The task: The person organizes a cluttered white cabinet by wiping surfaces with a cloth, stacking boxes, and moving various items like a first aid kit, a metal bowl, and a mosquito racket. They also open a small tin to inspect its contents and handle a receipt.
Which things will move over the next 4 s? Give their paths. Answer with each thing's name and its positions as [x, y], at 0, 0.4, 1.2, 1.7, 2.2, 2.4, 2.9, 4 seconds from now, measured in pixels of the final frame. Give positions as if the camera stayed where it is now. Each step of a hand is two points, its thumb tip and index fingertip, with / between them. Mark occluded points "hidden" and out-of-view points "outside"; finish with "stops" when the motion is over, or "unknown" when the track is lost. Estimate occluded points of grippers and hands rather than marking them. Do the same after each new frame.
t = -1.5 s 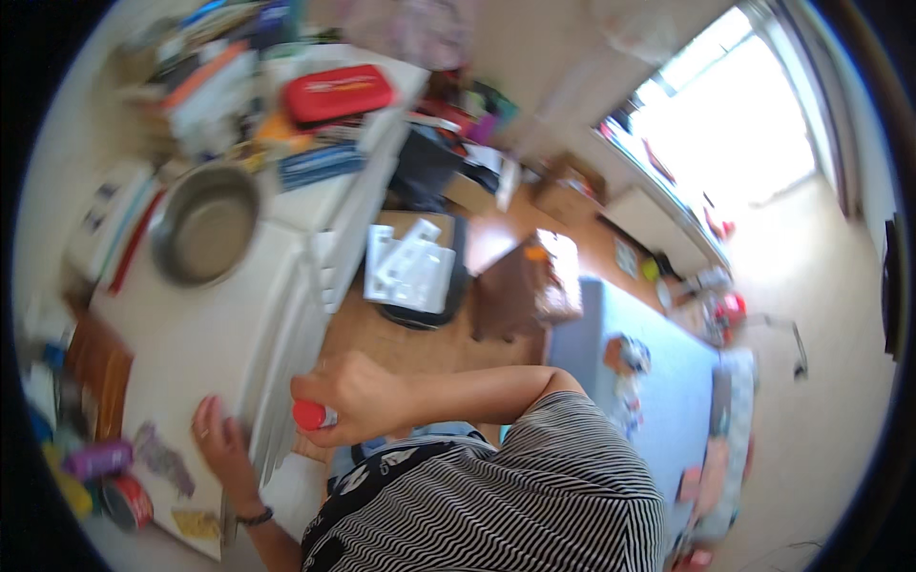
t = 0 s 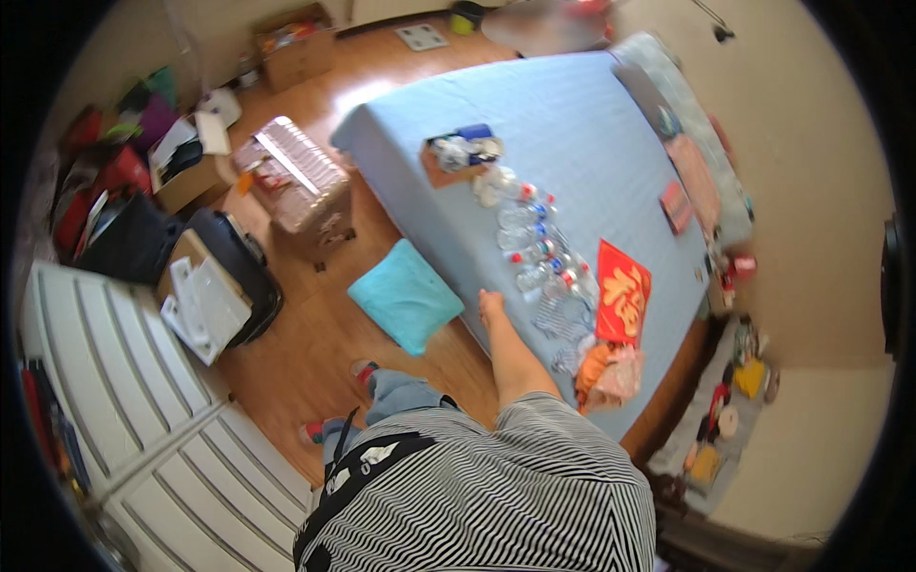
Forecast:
right hand: [479, 291]/[480, 299] [284, 351]/[291, 356] outside outside outside outside outside outside

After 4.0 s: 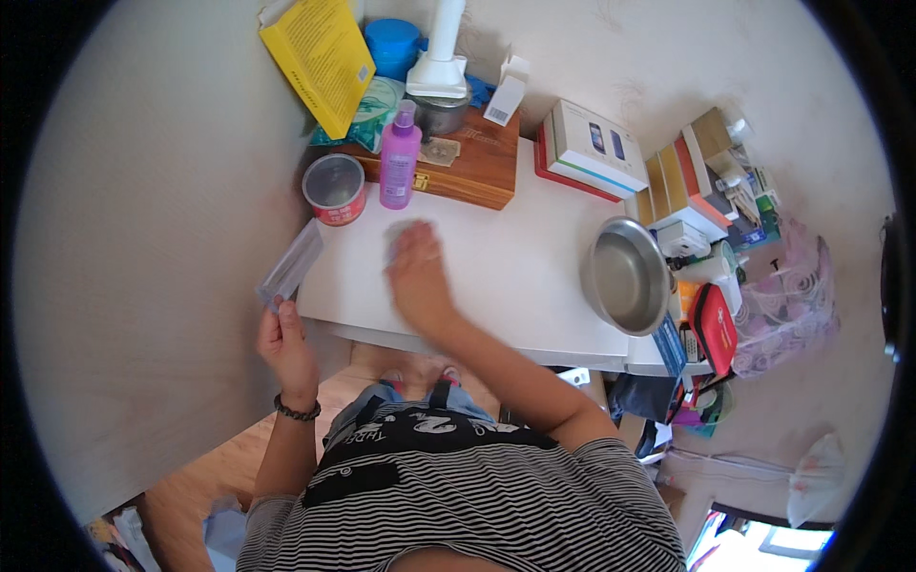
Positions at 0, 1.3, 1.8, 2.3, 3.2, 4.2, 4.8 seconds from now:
purple-grey cleaning cloth: [405, 243] [620, 289] [603, 273] [610, 275] [622, 274] [622, 278] [618, 288]
flat yellow patterned packet: [291, 265] [473, 254] [520, 284] [522, 282] [522, 282] [530, 270] [522, 284]
left hand: [286, 301]/[296, 297] [433, 289]/[444, 267] [493, 309]/[509, 284] [480, 273]/[482, 261] [492, 257]/[501, 252] [532, 297]/[536, 281] [312, 86]/[294, 71]
right hand: [391, 269]/[404, 232] [608, 294]/[609, 263] [595, 298]/[595, 256] [612, 285]/[609, 262] [615, 242]/[607, 240] [618, 280]/[627, 262] [653, 278]/[659, 265]

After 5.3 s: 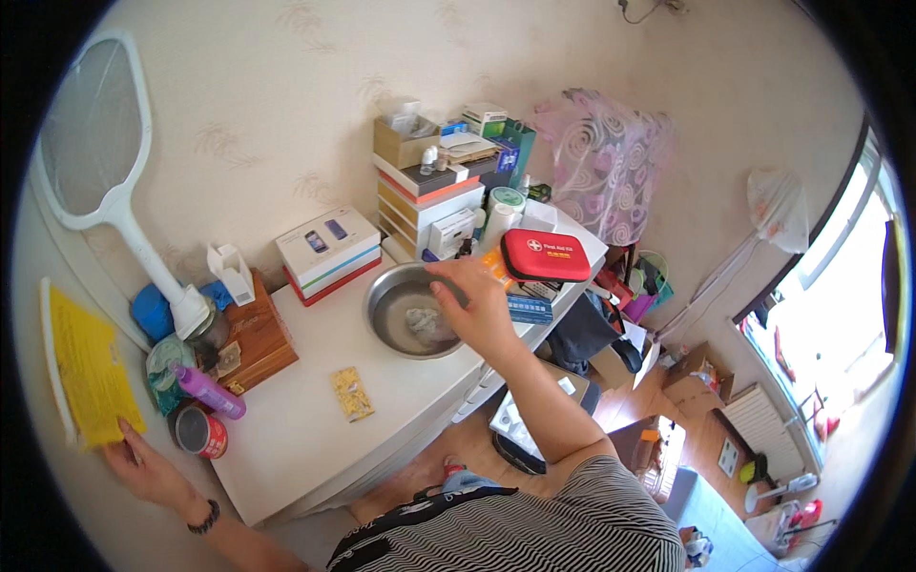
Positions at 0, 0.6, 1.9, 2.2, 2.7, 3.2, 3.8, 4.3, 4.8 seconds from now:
large flat yellow box: [90, 366] [463, 206] [545, 127] [530, 133] [531, 125] [535, 138] stops
green and white printed pouch: hidden [585, 173] hidden hidden hidden [537, 181] [530, 184] [536, 186] hidden
left hand: [123, 422]/[109, 418] [412, 237]/[411, 210] [460, 261]/[456, 230] [468, 261]/[466, 231] [545, 145]/[549, 108] [538, 143]/[538, 127] stops
right hand: [433, 295]/[429, 280] [518, 224]/[514, 199] [553, 152]/[561, 156] [540, 157]/[549, 161] [524, 163]/[534, 160] [529, 210]/[531, 188] [521, 205]/[524, 184] [529, 205]/[535, 184] [517, 142]/[523, 131]

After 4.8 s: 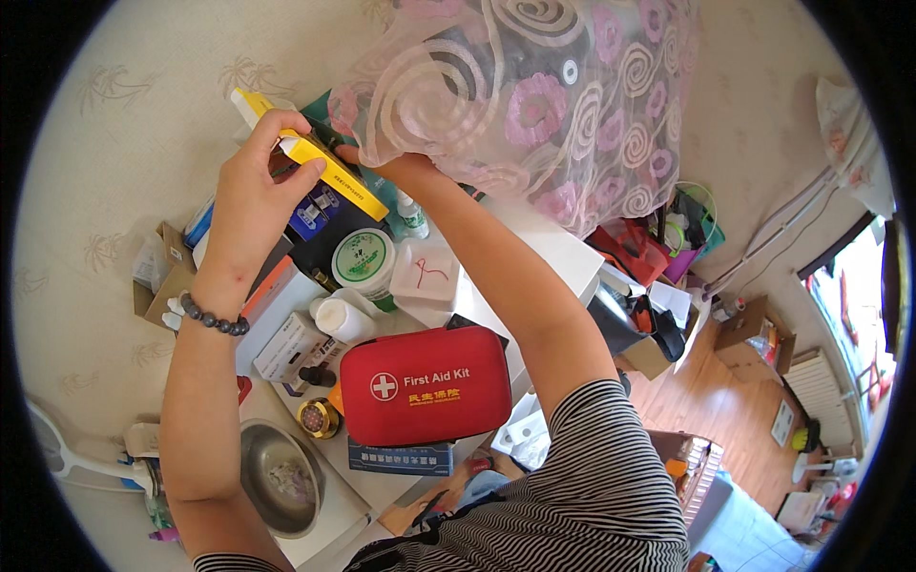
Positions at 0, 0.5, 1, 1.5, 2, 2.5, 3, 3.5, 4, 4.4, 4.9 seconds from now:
large flat yellow box: [315, 157] [333, 137] [353, 148] [366, 158] [388, 217] [368, 191] [368, 191] hidden hidden hidden hidden
white mosquito racket: [66, 458] [66, 458] [66, 458] [66, 458] [66, 458] [66, 458] [66, 458] [66, 458] [72, 434] hidden hidden
teal paper bag: [358, 154] [379, 147] [383, 151] [374, 129] [368, 135] [346, 139] stops
left hand: [317, 165]/[310, 132] [345, 149]/[340, 118] [381, 159]/[368, 133] [393, 167]/[356, 146] [379, 173]/[361, 170] [368, 279]/[356, 255] [210, 501]/[201, 499] [178, 551]/[160, 552] [176, 564]/[172, 560] [179, 567]/[174, 560] outside
right hand: [333, 147]/[339, 120] [361, 114]/[368, 105] [364, 129]/[383, 90] [392, 134]/[399, 124] [388, 184]/[413, 154] [423, 210]/[432, 200] [448, 196]/[449, 187] [154, 443]/[128, 419] [95, 451]/[96, 424] [62, 460]/[65, 442] outside

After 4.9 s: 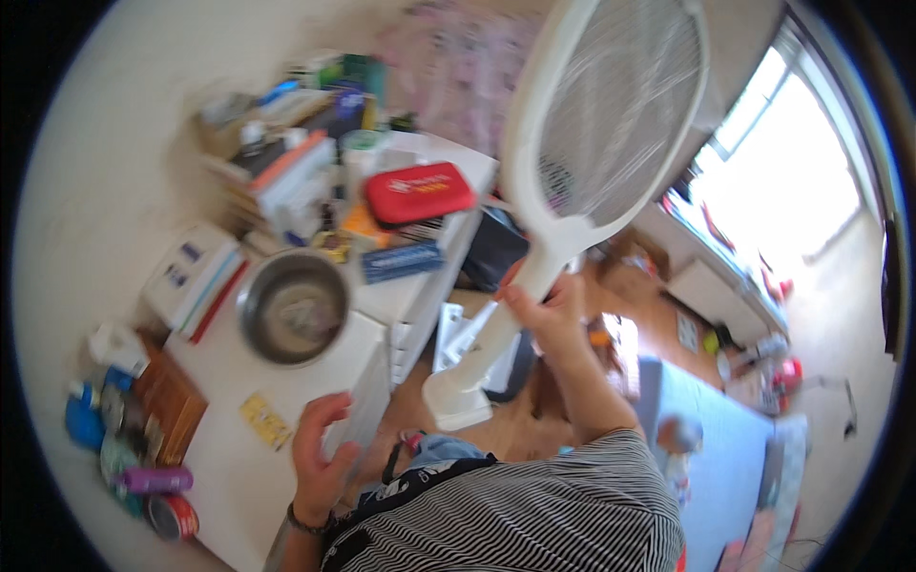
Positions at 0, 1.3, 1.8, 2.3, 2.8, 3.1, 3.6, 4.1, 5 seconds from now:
white mosquito racket: [561, 236] [676, 535] [654, 568] hidden hidden hidden hidden hidden hidden
small white carton: [119, 347] [119, 347] [119, 347] [119, 347] [119, 347] [119, 347] [122, 343] [205, 439] [220, 456]
left hand: [358, 440]/[340, 398] [610, 517]/[614, 505] [554, 529]/[552, 519] [533, 518]/[533, 505] [287, 511]/[277, 501] [223, 500]/[207, 492] [246, 477]/[231, 466] [244, 435]/[187, 427] [237, 472]/[218, 445]
right hand: [501, 290]/[505, 286] [630, 545]/[630, 542] [625, 570]/[622, 570] [608, 478]/[606, 474] [397, 468]/[384, 457] [315, 435]/[295, 424] [133, 347]/[124, 334] [243, 446]/[223, 448] [252, 440]/[225, 427]

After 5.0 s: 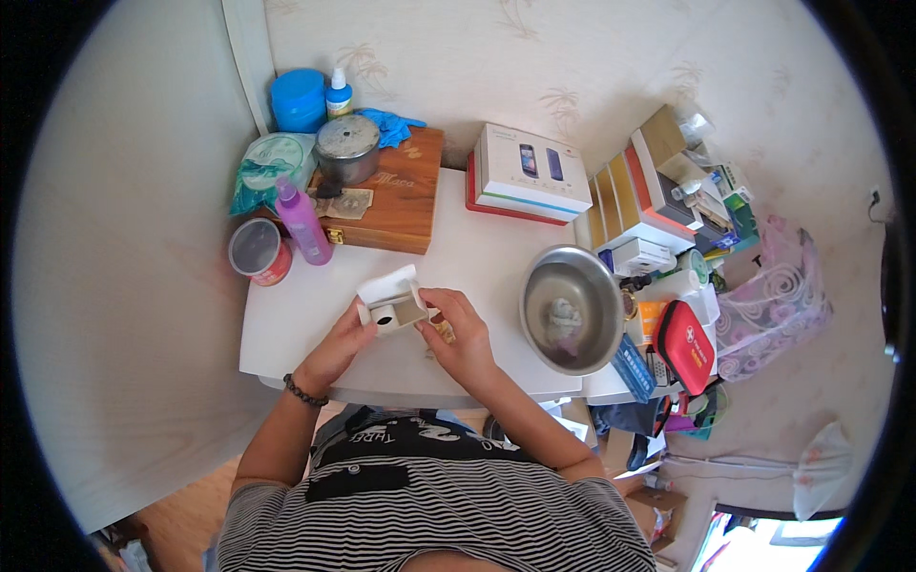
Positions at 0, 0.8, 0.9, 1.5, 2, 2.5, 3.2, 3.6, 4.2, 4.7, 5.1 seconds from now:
small white carton: [392, 302] [401, 304] [402, 305] [404, 301] [398, 304] [697, 328] [708, 344] stops
purple spray bottle: [302, 223] [302, 223] [302, 223] [302, 223] [302, 223] [302, 223] [302, 223] [302, 223] [485, 258] [731, 394] [732, 436]
red can with clear lid: [259, 252] [259, 252] [259, 252] [259, 252] [259, 252] [259, 252] [259, 252] [260, 251] [256, 256] [501, 300] [641, 363]
left hand: [385, 328]/[388, 282] [396, 322]/[402, 295] [395, 318]/[404, 293] [384, 325]/[405, 308] [384, 329]/[405, 315] [428, 317]/[446, 299] [389, 303]/[400, 287] [268, 267]/[240, 236] [271, 263]/[241, 233] [518, 342]/[527, 264] [639, 383]/[673, 348]
right hand: [423, 325]/[425, 294] [411, 323]/[428, 287] [413, 324]/[430, 286] [409, 322]/[414, 284] [402, 325]/[406, 288] [692, 348]/[715, 343] [640, 334]/[664, 318] [344, 273]/[355, 215] [462, 278]/[484, 240] [734, 391]/[747, 388] [739, 431]/[746, 432]

